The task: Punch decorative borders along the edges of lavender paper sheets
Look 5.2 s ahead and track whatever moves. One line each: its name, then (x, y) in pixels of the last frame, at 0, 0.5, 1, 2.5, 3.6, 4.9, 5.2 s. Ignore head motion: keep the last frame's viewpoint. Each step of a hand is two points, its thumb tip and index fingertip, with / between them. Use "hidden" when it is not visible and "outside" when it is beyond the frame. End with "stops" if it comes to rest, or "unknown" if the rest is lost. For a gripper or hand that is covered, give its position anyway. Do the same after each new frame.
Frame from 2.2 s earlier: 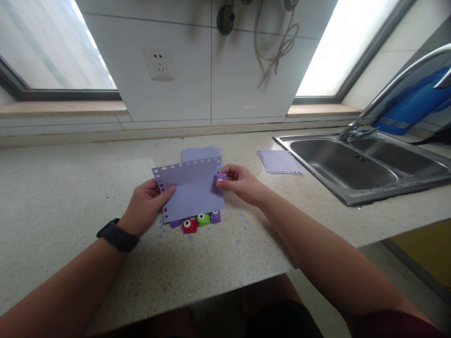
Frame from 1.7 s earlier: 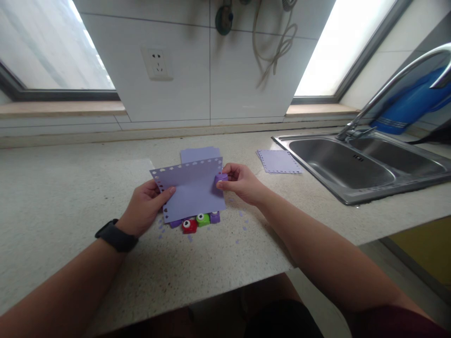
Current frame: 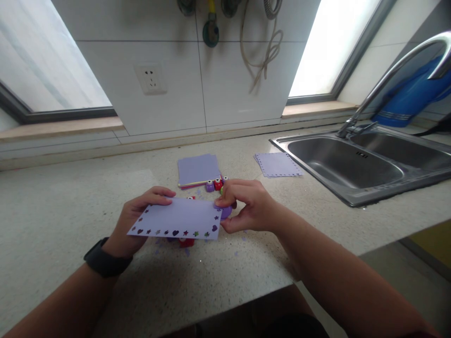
lavender paper sheet with punched border: (180, 218) (177, 215) hidden (176, 189) stops
purple craft punch: (225, 212) (224, 209) (225, 186) hidden hidden (225, 202) (225, 202)
red craft punch: hidden hidden (205, 214) (205, 214) (204, 212) (217, 180) (217, 177)
right hand: (217, 220)/(227, 214) (216, 220)/(224, 210) (218, 197)/(224, 184) (224, 198)/(234, 201) (203, 214)/(214, 208) (214, 180)/(216, 180) (215, 178)/(216, 174)

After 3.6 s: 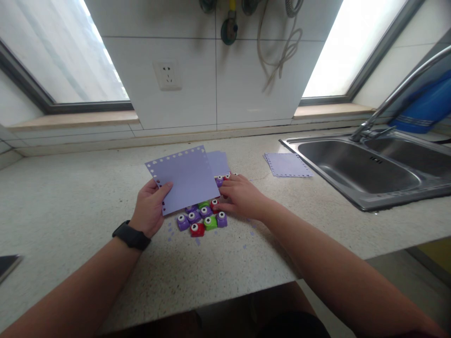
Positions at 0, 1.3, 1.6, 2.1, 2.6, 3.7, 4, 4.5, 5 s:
lavender paper sheet with punched border: (185, 179) (186, 180) (187, 181) (190, 183) (191, 185) (191, 187) stops
red craft punch: (215, 206) (229, 175) (230, 172) (228, 172) (225, 177) (224, 181) (225, 181) (224, 185) (223, 187)
right hand: (213, 208)/(224, 203) (227, 175)/(228, 176) (229, 173)/(229, 170) (230, 168)/(230, 169) (225, 175)/(225, 174) (222, 183)/(224, 178) (221, 184)/(222, 179) (220, 189)/(220, 183) (219, 190)/(219, 186)

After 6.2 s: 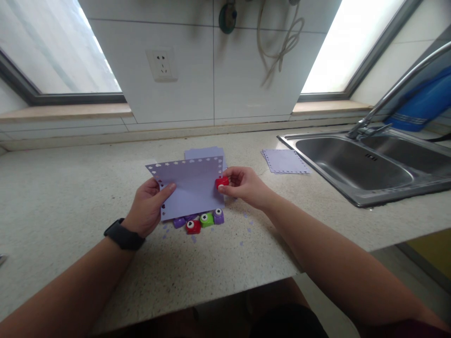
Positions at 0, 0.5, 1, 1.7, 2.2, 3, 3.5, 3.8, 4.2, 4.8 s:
lavender paper sheet with punched border: (190, 188) (191, 189) (192, 189) (192, 191) (191, 187) (189, 181) (189, 178) (181, 172) stops
red craft punch: (222, 183) (224, 184) (225, 185) (227, 187) (234, 190) (236, 171) (233, 171) (230, 176) (224, 191) (223, 189)
right hand: (216, 190)/(220, 181) (217, 191)/(224, 182) (218, 194)/(228, 184) (218, 199)/(230, 186) (224, 203)/(230, 192) (227, 175)/(231, 172) (228, 175)/(230, 169) (225, 180)/(226, 177) (221, 198)/(221, 194) (223, 184)/(222, 186)

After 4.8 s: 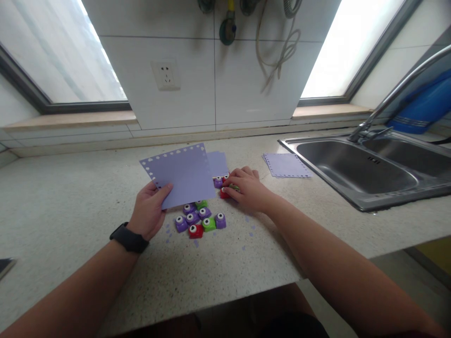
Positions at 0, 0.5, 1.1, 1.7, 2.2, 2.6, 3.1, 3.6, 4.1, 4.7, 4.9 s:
lavender paper sheet with punched border: (181, 176) (180, 175) (182, 175) (182, 174) (185, 175) (186, 175) (189, 178) (191, 180) stops
purple craft punch: (221, 221) (221, 222) (222, 210) (221, 199) (225, 178) (227, 175) (225, 178) (224, 181) (224, 185) stops
left hand: (175, 184)/(172, 178) (174, 183)/(171, 178) (175, 183)/(171, 177) (172, 184)/(170, 176) (177, 187)/(174, 177) (179, 188)/(175, 177) stops
right hand: (224, 188)/(224, 190) (217, 216)/(224, 208) (232, 217)/(221, 212) (221, 205)/(221, 200) (225, 177)/(227, 175) (226, 177)/(225, 172) (225, 178)/(226, 177) (222, 182)/(224, 180) (220, 187)/(219, 183) (219, 190)/(218, 185) (219, 191)/(219, 186)

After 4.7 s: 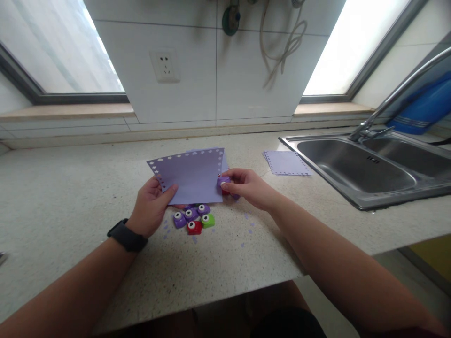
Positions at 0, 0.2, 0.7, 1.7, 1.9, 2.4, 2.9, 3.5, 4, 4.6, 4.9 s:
lavender paper sheet with punched border: (190, 177) (191, 178) (192, 179) (193, 180) (193, 179) (193, 179) (194, 181) (194, 184) stops
right hand: (219, 186)/(218, 181) (219, 187)/(218, 183) (219, 187)/(218, 183) (217, 187)/(221, 182) (217, 187)/(221, 181) (217, 189)/(221, 183) (217, 191)/(223, 183) (217, 192)/(226, 184) (218, 192)/(228, 184) (218, 194)/(228, 185) (219, 195)/(229, 187)

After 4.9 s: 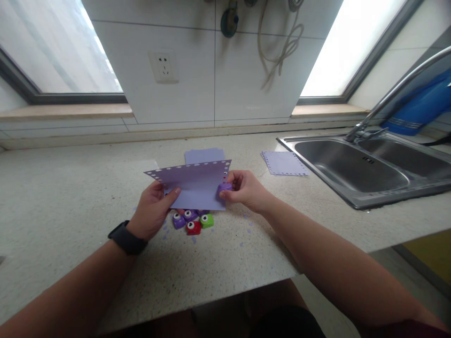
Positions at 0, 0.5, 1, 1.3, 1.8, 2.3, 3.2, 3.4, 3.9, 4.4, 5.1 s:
lavender paper sheet with punched border: (195, 186) (193, 186) (193, 185) (190, 178) (189, 174) (181, 168) (179, 166) (179, 165) (168, 157) (167, 158) (174, 159)
purple craft punch: (225, 190) (226, 191) (224, 192) (231, 181) (229, 179) (224, 191) (226, 199) stops
green craft punch: (206, 221) (206, 221) (206, 221) (206, 221) (206, 221) (206, 221) (206, 221) (206, 221) (206, 221) (209, 220) (219, 181)
left hand: (184, 190)/(178, 184) (184, 190)/(177, 184) (183, 189)/(179, 180) (181, 187)/(177, 176) (179, 184)/(176, 174) (174, 181)/(169, 171) (171, 180)/(167, 171) (168, 179)/(165, 171) (166, 178)/(162, 166) (163, 177)/(160, 163) (162, 178)/(163, 164)
right hand: (218, 196)/(228, 187) (218, 198)/(228, 188) (217, 197)/(227, 188) (224, 183)/(231, 182) (225, 180)/(227, 179) (222, 194)/(223, 193) (223, 195)/(224, 194) (220, 197)/(221, 196) (208, 230)/(205, 217) (215, 223)/(209, 218) (221, 185)/(217, 177)

